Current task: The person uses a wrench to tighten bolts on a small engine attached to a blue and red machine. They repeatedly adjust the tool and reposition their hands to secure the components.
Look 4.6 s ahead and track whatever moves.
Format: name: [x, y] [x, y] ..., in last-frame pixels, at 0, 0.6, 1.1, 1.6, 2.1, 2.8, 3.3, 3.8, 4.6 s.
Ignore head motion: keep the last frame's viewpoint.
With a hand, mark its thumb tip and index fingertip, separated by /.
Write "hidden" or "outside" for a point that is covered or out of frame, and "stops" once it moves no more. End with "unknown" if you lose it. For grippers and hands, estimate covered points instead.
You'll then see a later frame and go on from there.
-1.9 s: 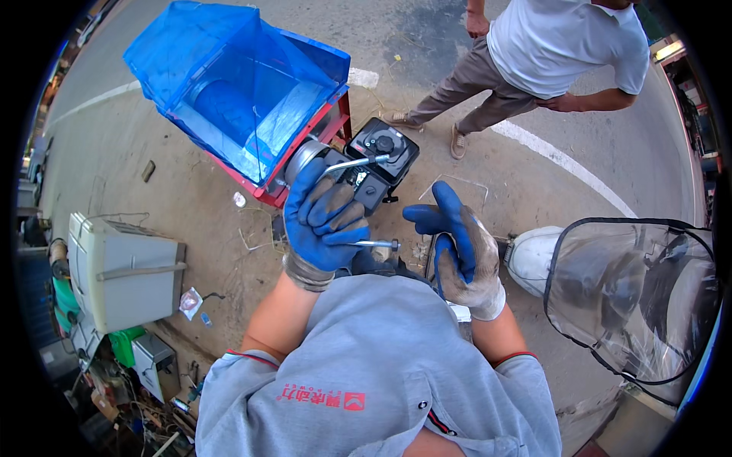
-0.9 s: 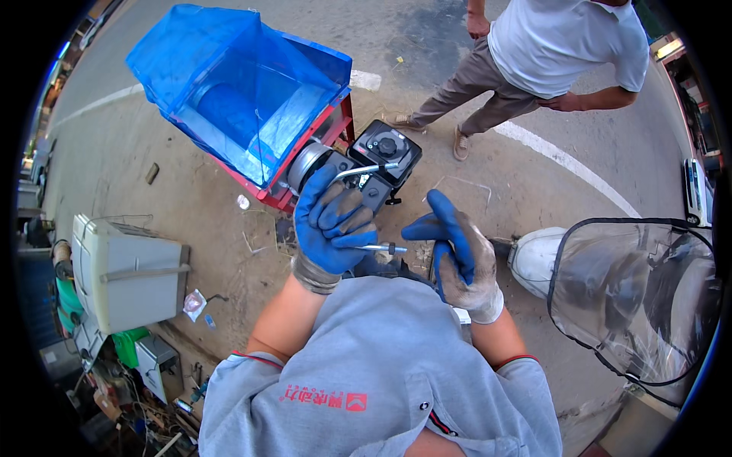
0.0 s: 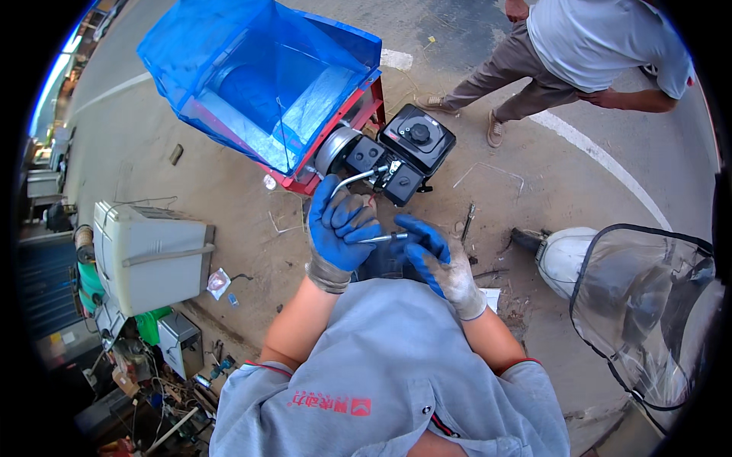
U-shaped metal handle: [347, 183] [330, 161] [313, 120] [320, 117] [318, 118] [322, 121] [336, 119] stops
left hand: [331, 180]/[324, 219] [320, 157]/[319, 163] [319, 109]/[300, 116] [323, 114]/[307, 117] [321, 110]/[305, 116] [321, 114]/[302, 108] [323, 105]/[318, 112] [340, 143]/[355, 150] [339, 145]/[343, 146]
right hand: [415, 249]/[405, 222] [367, 181]/[358, 179] [331, 161]/[325, 155] [333, 170]/[328, 165] [337, 167]/[333, 161] [344, 156]/[339, 152] [346, 152]/[344, 147] [356, 163]/[364, 150] [361, 159]/[366, 149]

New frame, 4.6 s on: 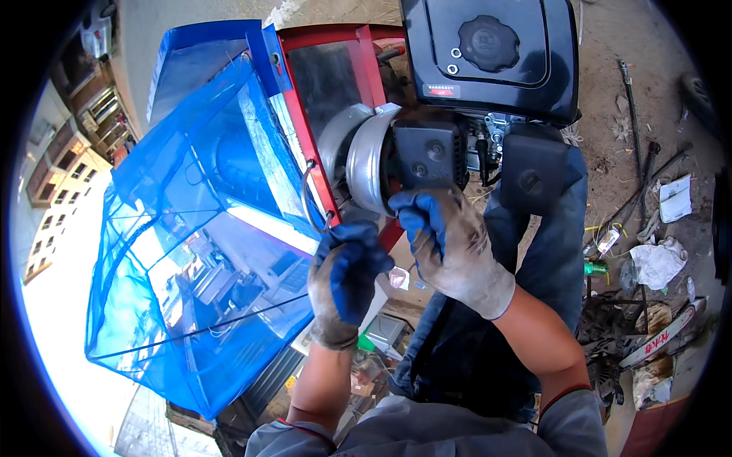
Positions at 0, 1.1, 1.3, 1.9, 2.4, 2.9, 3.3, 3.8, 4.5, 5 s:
U-shaped metal handle: [304, 201] [295, 192] [294, 192] [296, 190] [295, 190] [294, 191] [293, 190] [290, 191] [280, 202] [281, 208]
left hand: [352, 245]/[363, 231] [290, 189]/[289, 175] [289, 189]/[288, 177] [290, 184]/[289, 176] [289, 184]/[289, 177] [289, 184]/[287, 176] [286, 186]/[285, 176] [282, 186]/[280, 178] [287, 204]/[261, 183] [363, 264]/[369, 245]
right hand: [410, 231]/[404, 201] [322, 163]/[320, 164] [325, 161]/[322, 160] [318, 153]/[316, 163] [318, 152]/[315, 159] [326, 134]/[326, 148] [342, 125]/[333, 137] [345, 136]/[336, 138] [364, 206]/[358, 190] [381, 299]/[369, 280]

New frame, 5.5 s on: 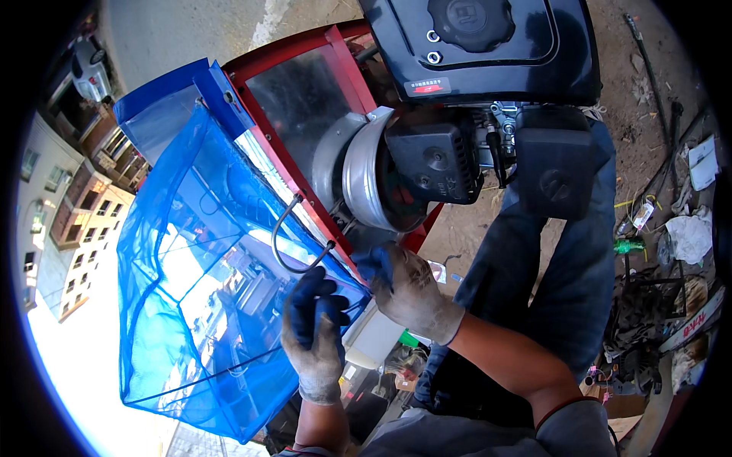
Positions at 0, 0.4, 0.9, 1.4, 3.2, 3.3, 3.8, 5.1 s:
U-shaped metal handle: [276, 249] [271, 243] [272, 241] [272, 242] [294, 208] [295, 198] [318, 246] hidden
left hand: [323, 300]/[304, 270] [288, 256]/[284, 238] [295, 251]/[291, 237] [294, 249]/[293, 234] [311, 235]/[302, 222] [313, 238]/[298, 224] [371, 296]/[333, 269] [571, 312]/[572, 304]
right hand: [368, 276]/[366, 250] [352, 236]/[348, 229] [350, 238]/[345, 229] [341, 232]/[339, 227] [491, 273]/[484, 257] [581, 309]/[575, 290] [601, 360]/[602, 349] [403, 320]/[402, 313]

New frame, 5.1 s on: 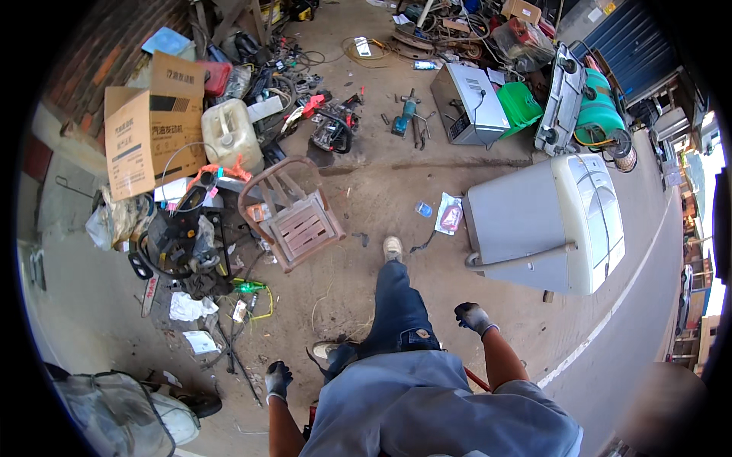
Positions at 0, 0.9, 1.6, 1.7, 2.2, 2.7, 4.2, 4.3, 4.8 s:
silver open-end wrench: hidden hidden hidden hidden hidden [304, 365] outside stops
left hand: [280, 362]/[281, 361] [328, 348]/[330, 351] [469, 321]/[477, 322] [476, 326]/[482, 325] [458, 367]/[459, 363] [415, 394]/[412, 391] [387, 453]/[381, 454] stops
right hand: [457, 310]/[456, 314] [415, 166]/[419, 164] [419, 150]/[419, 154] [423, 155]/[424, 159] [381, 192]/[385, 197] [307, 354]/[309, 355] outside outside/[361, 456] outside

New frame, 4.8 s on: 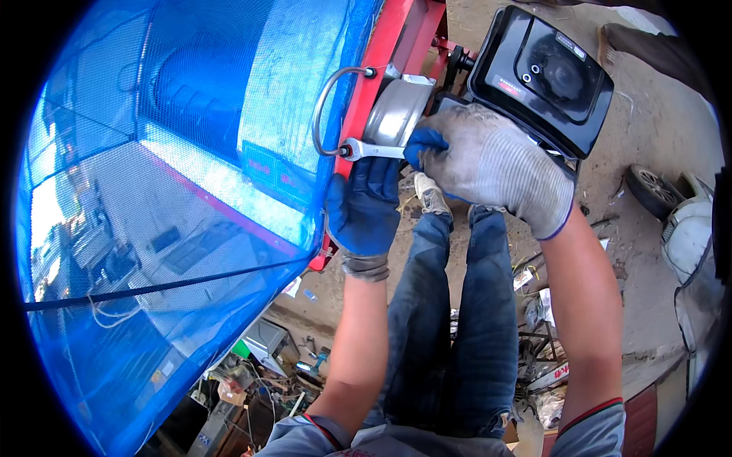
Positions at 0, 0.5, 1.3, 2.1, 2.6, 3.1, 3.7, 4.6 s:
silver open-end wrench: [383, 151] [388, 182] [368, 179] [363, 182] [373, 152] [385, 165] [368, 188] [374, 188]
right hand: [431, 154]/[438, 140] [415, 203]/[419, 199] [391, 207]/[390, 199] [374, 211]/[373, 212] [410, 159]/[419, 150] [418, 182]/[421, 185] [387, 213]/[387, 212] [394, 213]/[396, 209]

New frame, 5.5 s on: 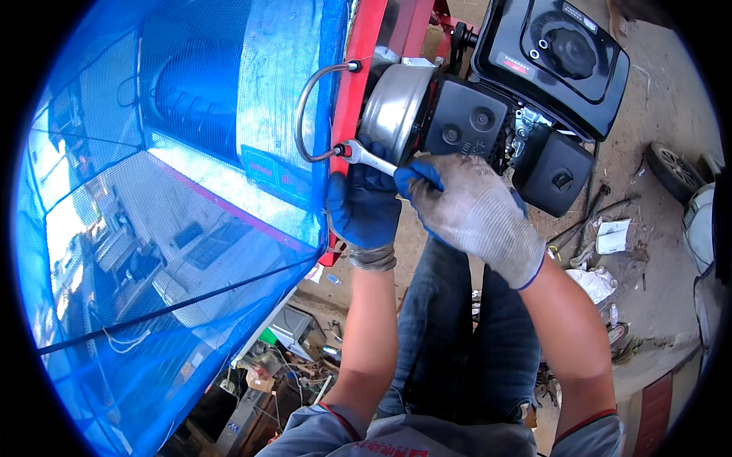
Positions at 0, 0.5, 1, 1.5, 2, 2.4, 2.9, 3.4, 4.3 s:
silver open-end wrench: [380, 165] [369, 171] [419, 93] [386, 53] [412, 122] [389, 57] [404, 79] [390, 42] [392, 52]
left hand: [330, 183]/[358, 141] [331, 182]/[355, 138] [394, 189]/[386, 148] [340, 97]/[370, 68] [342, 100]/[379, 68] [346, 100]/[378, 70] [344, 100]/[382, 68] [350, 98]/[381, 67] [354, 98]/[379, 68]
right hand: [412, 184]/[424, 181] [388, 193]/[396, 193] [460, 121]/[465, 119] [423, 35]/[430, 33] [444, 128]/[457, 124] [429, 49]/[437, 32] [436, 97]/[442, 89] [411, 21]/[419, 17] [420, 43]/[436, 29]

